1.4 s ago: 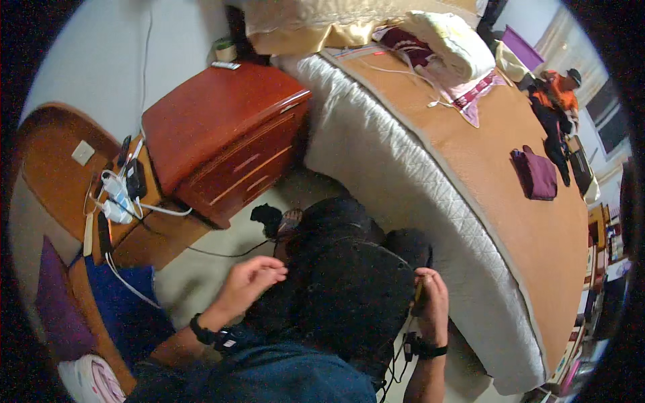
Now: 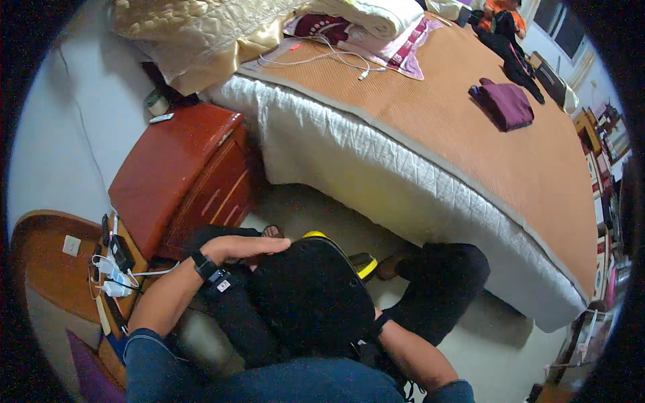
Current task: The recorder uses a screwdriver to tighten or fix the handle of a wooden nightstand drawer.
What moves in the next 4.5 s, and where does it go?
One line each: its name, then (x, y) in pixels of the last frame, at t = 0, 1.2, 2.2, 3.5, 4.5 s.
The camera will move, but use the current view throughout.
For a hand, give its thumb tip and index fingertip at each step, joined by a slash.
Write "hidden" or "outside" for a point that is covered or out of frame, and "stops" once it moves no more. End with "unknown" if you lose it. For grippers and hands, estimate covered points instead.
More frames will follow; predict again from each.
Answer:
yellow table fan: (314, 287) (317, 273) (358, 277) (264, 370) (167, 47)
left hand: (284, 242)/(287, 262) (296, 239)/(298, 252) (299, 257)/(310, 244) outside/(223, 354) (121, 256)/(125, 206)
right hand: (334, 285)/(319, 284) (343, 278)/(324, 281) (327, 269)/(307, 272) (270, 296)/(243, 282) (154, 186)/(147, 135)

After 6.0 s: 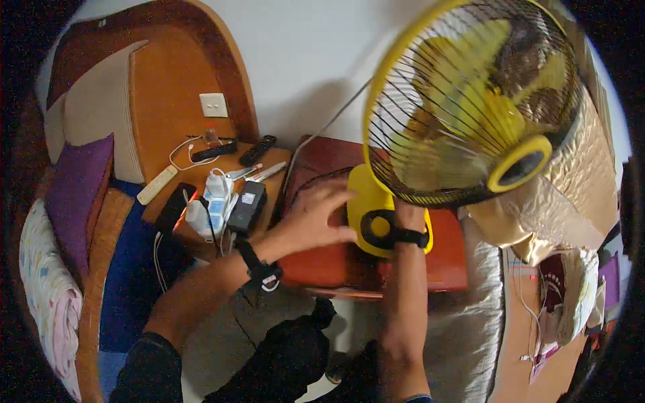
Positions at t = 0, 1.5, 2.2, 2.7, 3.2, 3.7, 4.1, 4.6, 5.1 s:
yellow table fan: (448, 136) (414, 121) stops
left hand: (351, 236)/(356, 193) (341, 232)/(351, 197) (363, 277)/(363, 262) (349, 268)/(342, 256) (348, 275)/(342, 264) (339, 278)/(343, 268) (350, 294)/(350, 289) (349, 289)/(350, 285) (343, 287)/(348, 283)
right hand: (391, 172)/(405, 164) (397, 259)/(407, 245) (383, 279)/(391, 267) (367, 233)/(377, 206) (368, 233)/(377, 209) (353, 274)/(358, 252) (362, 290)/(367, 268) (364, 289)/(366, 270) (358, 287)/(360, 269)

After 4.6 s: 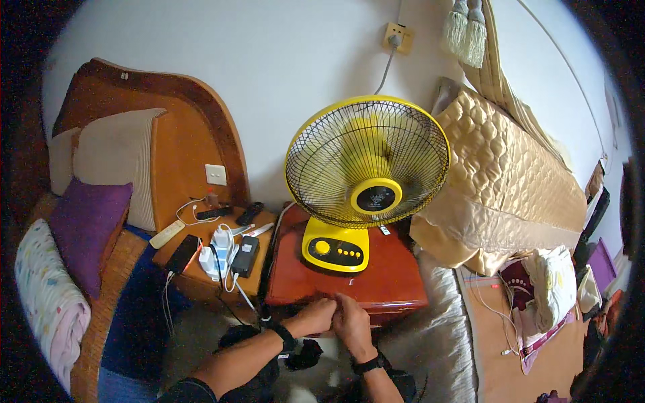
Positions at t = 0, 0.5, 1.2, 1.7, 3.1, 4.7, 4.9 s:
left hand: (329, 317)/(330, 314) (324, 315)/(328, 312) (332, 316)/(333, 314) (336, 317)/(339, 312) (333, 320)/(333, 315) (320, 264)/(307, 243) (322, 265)/(305, 243)
right hand: (340, 310)/(339, 295) (335, 309)/(334, 294) (341, 310)/(341, 296) (343, 312)/(342, 295) (342, 309)/(340, 294) (354, 275)/(363, 263) (352, 276)/(363, 264)

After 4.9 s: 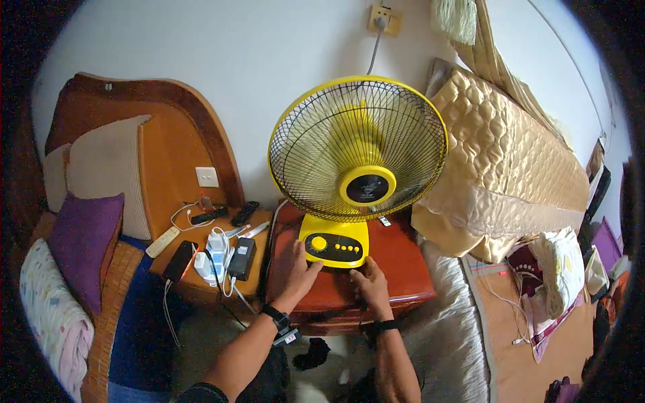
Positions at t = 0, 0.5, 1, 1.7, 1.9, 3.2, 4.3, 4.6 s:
left hand: (320, 262)/(302, 240) (320, 272)/(306, 248) (317, 281)/(312, 268) (321, 288)/(322, 286) (321, 289)/(321, 286) (330, 296)/(329, 292) stops
right hand: (353, 271)/(364, 258) (364, 277)/(371, 266) (364, 287)/(373, 274) (370, 295)/(376, 283) (369, 295)/(376, 283) (360, 265)/(365, 244) (352, 259)/(359, 242) (348, 261)/(355, 245)

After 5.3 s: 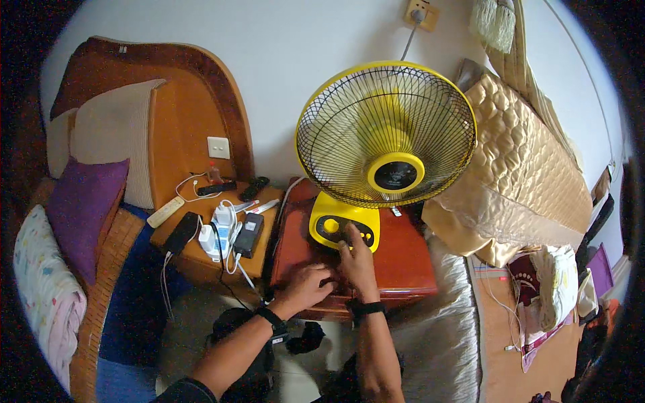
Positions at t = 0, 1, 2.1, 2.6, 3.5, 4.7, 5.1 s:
left hand: (334, 285)/(328, 280) (336, 286)/(334, 280) (335, 286)/(332, 281) (334, 286)/(334, 282) (325, 283)/(326, 279) (326, 348)/(330, 324) (319, 331)/(311, 339)
right hand: (343, 243)/(353, 224) (357, 241)/(365, 225) (351, 247)/(358, 229) (369, 251)/(376, 236) (386, 254)/(391, 242) (369, 298)/(364, 292) (334, 305)/(331, 298)

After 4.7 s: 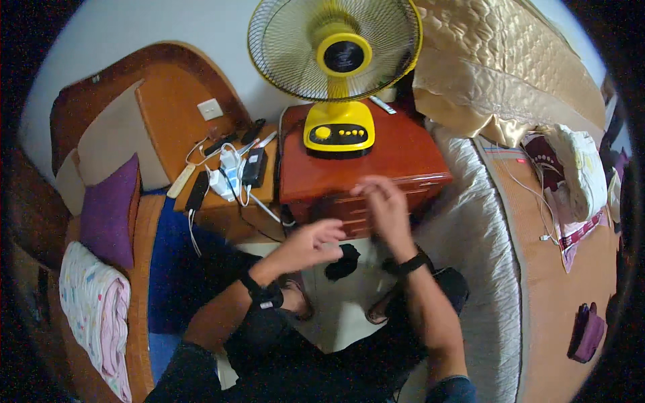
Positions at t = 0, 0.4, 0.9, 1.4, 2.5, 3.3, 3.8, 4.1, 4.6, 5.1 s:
yellow and black screwdriver: hidden (332, 226) (302, 184) (287, 185) (252, 204) (228, 186) (224, 185) (232, 190) (232, 192) (243, 188)
black cloth: (343, 263) (343, 263) (343, 263) (343, 263) (330, 211) (310, 213) (309, 221) (298, 215) (305, 239) (304, 212)
left hand: (339, 251)/(340, 226) (332, 237)/(327, 248) (306, 193)/(304, 199) (292, 182)/(297, 187) (252, 199)/(262, 199) (240, 191)/(248, 192) (239, 193)/(247, 194) (240, 194)/(249, 195) (238, 193)/(246, 194) (255, 192)/(260, 193)
right hand: (369, 189)/(363, 183) (336, 203)/(335, 199) (332, 223)/(332, 221) (341, 275)/(349, 259) (334, 213)/(339, 214) (307, 213)/(314, 215) (306, 227)/(310, 227) (295, 220)/(301, 220) (307, 241)/(310, 239) (311, 210)/(316, 211)

